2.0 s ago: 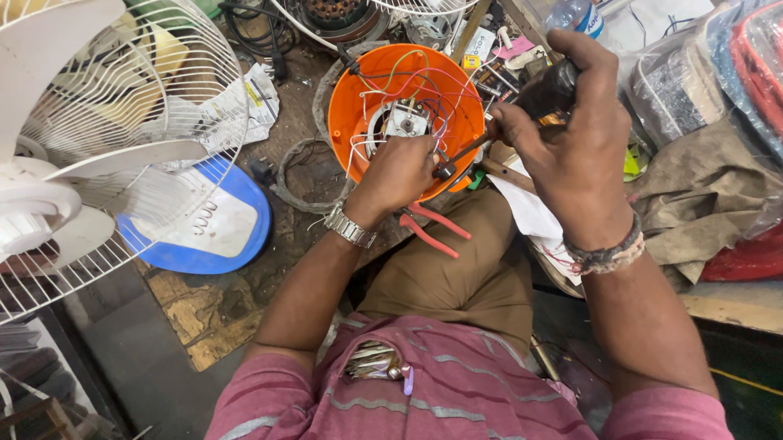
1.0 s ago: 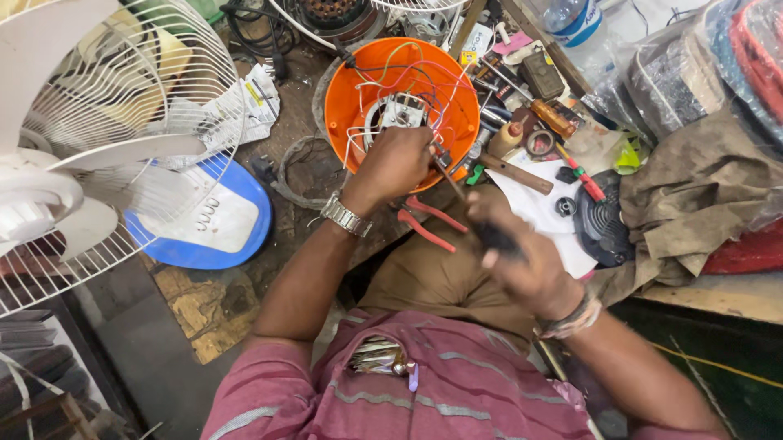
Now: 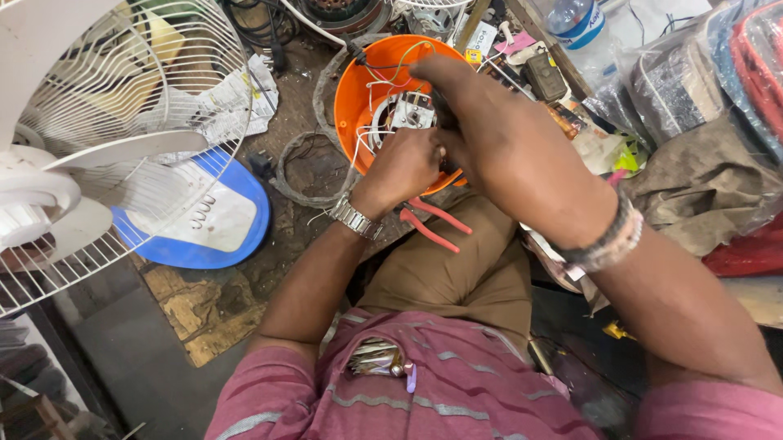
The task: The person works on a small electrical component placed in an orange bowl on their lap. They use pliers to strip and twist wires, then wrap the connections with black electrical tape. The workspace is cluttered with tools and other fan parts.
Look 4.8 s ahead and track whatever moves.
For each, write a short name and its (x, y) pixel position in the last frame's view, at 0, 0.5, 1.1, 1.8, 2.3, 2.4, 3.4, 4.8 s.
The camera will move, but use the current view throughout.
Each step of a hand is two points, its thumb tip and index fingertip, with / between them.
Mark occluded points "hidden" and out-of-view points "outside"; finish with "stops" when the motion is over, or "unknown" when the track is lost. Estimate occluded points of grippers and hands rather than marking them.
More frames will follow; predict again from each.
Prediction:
black-handled screwdriver: (445, 112) (488, 222) (517, 154) (406, 80) (451, 195) (464, 203) (497, 177) (463, 176)
orange housing with motor: (404, 111) (410, 108) (407, 105) (385, 103) (399, 94) (397, 84) (401, 83) (420, 82)
left hand: (435, 152)/(435, 152) (442, 145)/(434, 143) (438, 138)/(430, 138) (434, 142)/(436, 141) (437, 130)/(428, 124) (435, 121)/(425, 119) (431, 112)/(430, 104) (425, 204)/(427, 193)
right hand: (444, 144)/(425, 68) (480, 244)/(487, 249) (508, 167)/(547, 135) (408, 88)/(373, 22) (443, 219)/(420, 210) (453, 232)/(443, 197) (495, 189)/(495, 200) (443, 194)/(438, 193)

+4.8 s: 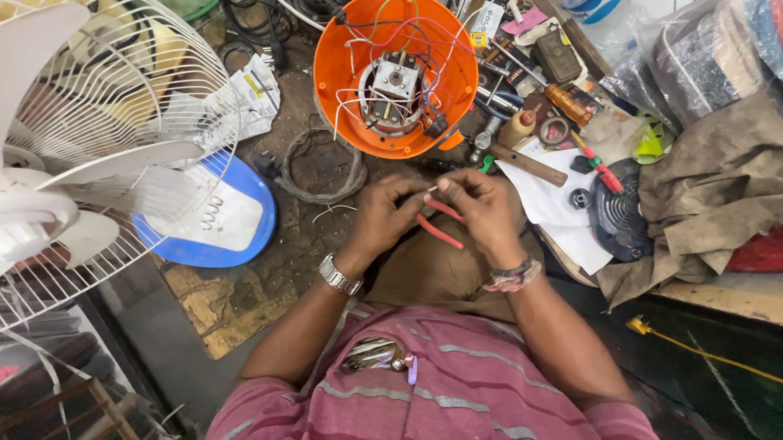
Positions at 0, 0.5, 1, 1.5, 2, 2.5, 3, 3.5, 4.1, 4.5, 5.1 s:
red-handled pliers: (438, 220) (416, 207) (456, 226) (446, 208) (452, 199) (450, 196) (454, 206) (466, 222) (409, 200) (464, 218) (464, 218)
short white wire piece: (432, 189) (414, 173) (415, 163) (424, 176) (429, 179) (420, 173) (420, 183) (397, 178) (330, 144) (366, 157) (398, 176)
left hand: (425, 197)/(426, 185) (405, 186)/(410, 181) (407, 178)/(410, 170) (415, 187)/(413, 179) (417, 193)/(424, 182) (415, 177)/(421, 184) (417, 190)/(419, 195) (389, 193)/(395, 189) (327, 163)/(328, 152) (365, 164)/(370, 157) (396, 197)/(398, 187)
right hand: (444, 186)/(439, 184) (424, 223)/(420, 201) (460, 267)/(453, 260) (441, 249)/(443, 207) (466, 230)/(455, 201) (450, 230)/(445, 225) (454, 239)/(456, 222) (478, 254)/(479, 227) (420, 220)/(419, 194) (384, 188)/(386, 166) (529, 196)/(528, 191)

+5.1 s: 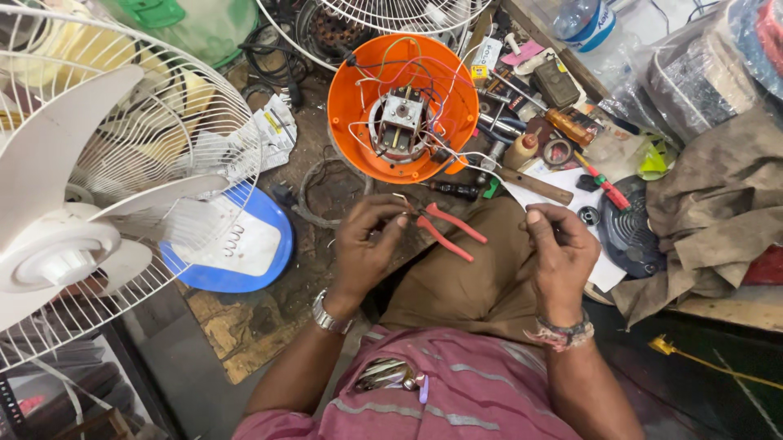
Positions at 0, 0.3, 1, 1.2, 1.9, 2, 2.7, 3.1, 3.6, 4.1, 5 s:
short white wire piece: (403, 199) (434, 216) (444, 221) (445, 226) (459, 206) (457, 206) (467, 207) (472, 205) (474, 200) (468, 183) (472, 192)
left hand: (401, 218)/(404, 209) (432, 224)/(432, 210) (439, 221)/(443, 211) (444, 227)/(447, 213) (450, 210)/(450, 198) (451, 204)/(453, 193) (459, 208)/(463, 198) (462, 206)/(464, 195) (463, 202)/(463, 196) (461, 192)/(464, 191) (462, 194)/(465, 183)
right hand: (530, 215)/(529, 211) (476, 231)/(480, 222) (469, 249)/(468, 235) (463, 244)/(463, 237) (491, 213)/(490, 207) (487, 228)/(492, 217) (496, 192)/(493, 187) (495, 187)/(492, 185) (495, 189)/(501, 174) (474, 205)/(473, 181) (486, 197)/(478, 188)

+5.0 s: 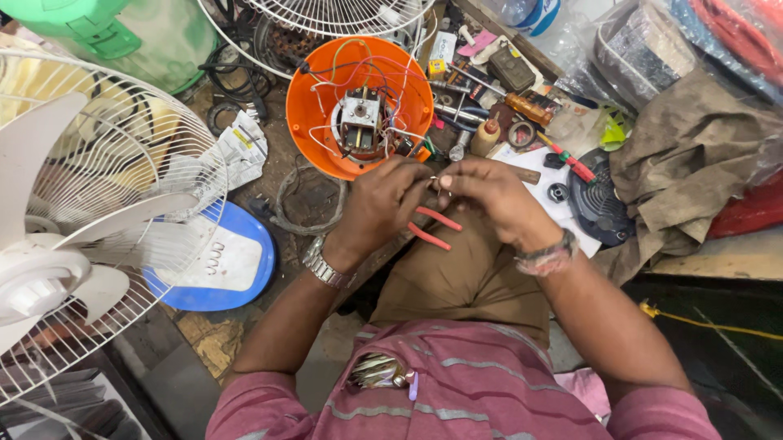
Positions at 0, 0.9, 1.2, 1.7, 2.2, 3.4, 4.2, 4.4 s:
short white wire piece: (436, 181) (428, 173) (426, 175) (436, 183) (422, 173) (423, 189) (424, 183) (424, 182)
left hand: (424, 184)/(426, 172) (420, 172)/(417, 163) (419, 175)/(417, 166) (427, 189)/(428, 179) (411, 174)/(413, 167) (414, 190)/(416, 180) (414, 184)/(417, 174) (413, 183)/(415, 174)
right hand: (450, 184)/(442, 176) (438, 196)/(433, 182) (441, 187)/(445, 156) (441, 180)/(439, 185) (479, 175)/(481, 149) (425, 205)/(423, 189) (429, 192)/(428, 178) (432, 198)/(427, 181)

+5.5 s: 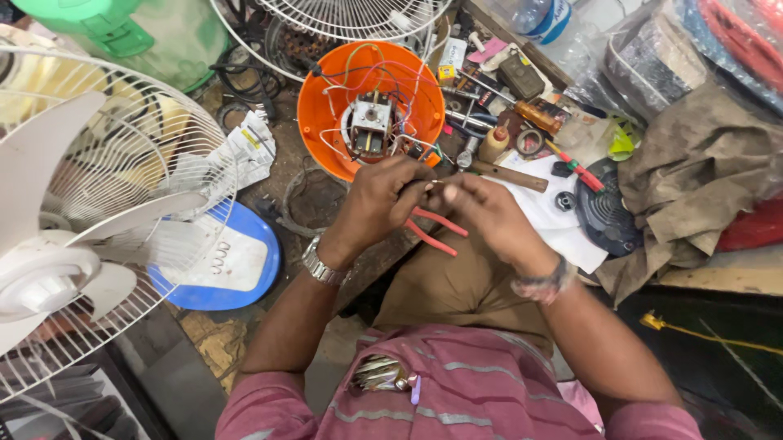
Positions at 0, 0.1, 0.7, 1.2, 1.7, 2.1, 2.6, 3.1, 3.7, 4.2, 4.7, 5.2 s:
right hand: (446, 202)/(451, 177) (441, 206)/(451, 174) (458, 185)/(467, 170) (443, 200)/(453, 170) (454, 178)/(451, 175) (437, 190)/(436, 189) (437, 186)/(443, 179) (441, 195)/(444, 180) (444, 184)/(449, 180) (440, 188)/(441, 173) (438, 198)/(453, 174) (435, 205)/(445, 180)

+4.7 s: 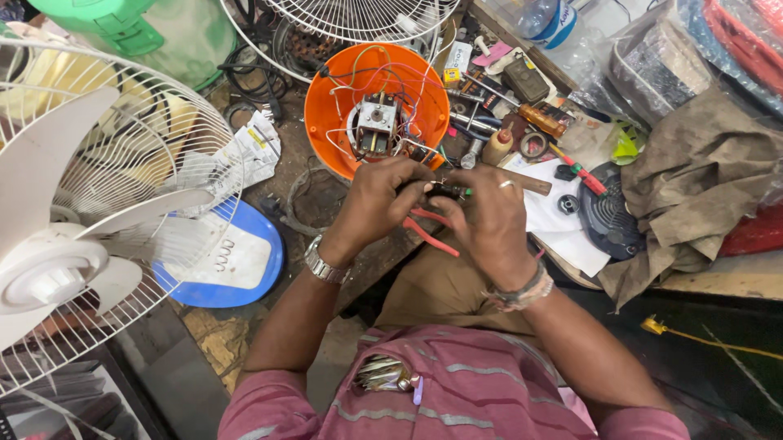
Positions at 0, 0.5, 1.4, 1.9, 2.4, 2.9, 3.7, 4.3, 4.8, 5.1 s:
left hand: (427, 186)/(427, 178) (426, 187)/(430, 178) (422, 188)/(425, 179) (423, 187)/(426, 180) (424, 186)/(424, 178) (414, 187)/(412, 180) (413, 193)/(414, 187) (410, 184)/(412, 178) (418, 191)/(422, 185) (423, 198)/(427, 193)
right hand: (442, 200)/(457, 177) (439, 207)/(449, 183) (442, 194)/(442, 185) (435, 197)/(434, 200) (440, 197)/(436, 196) (467, 191)/(466, 194) (449, 200)/(451, 190) (458, 196)/(453, 181) (460, 210)/(450, 198) (463, 199)/(455, 188)

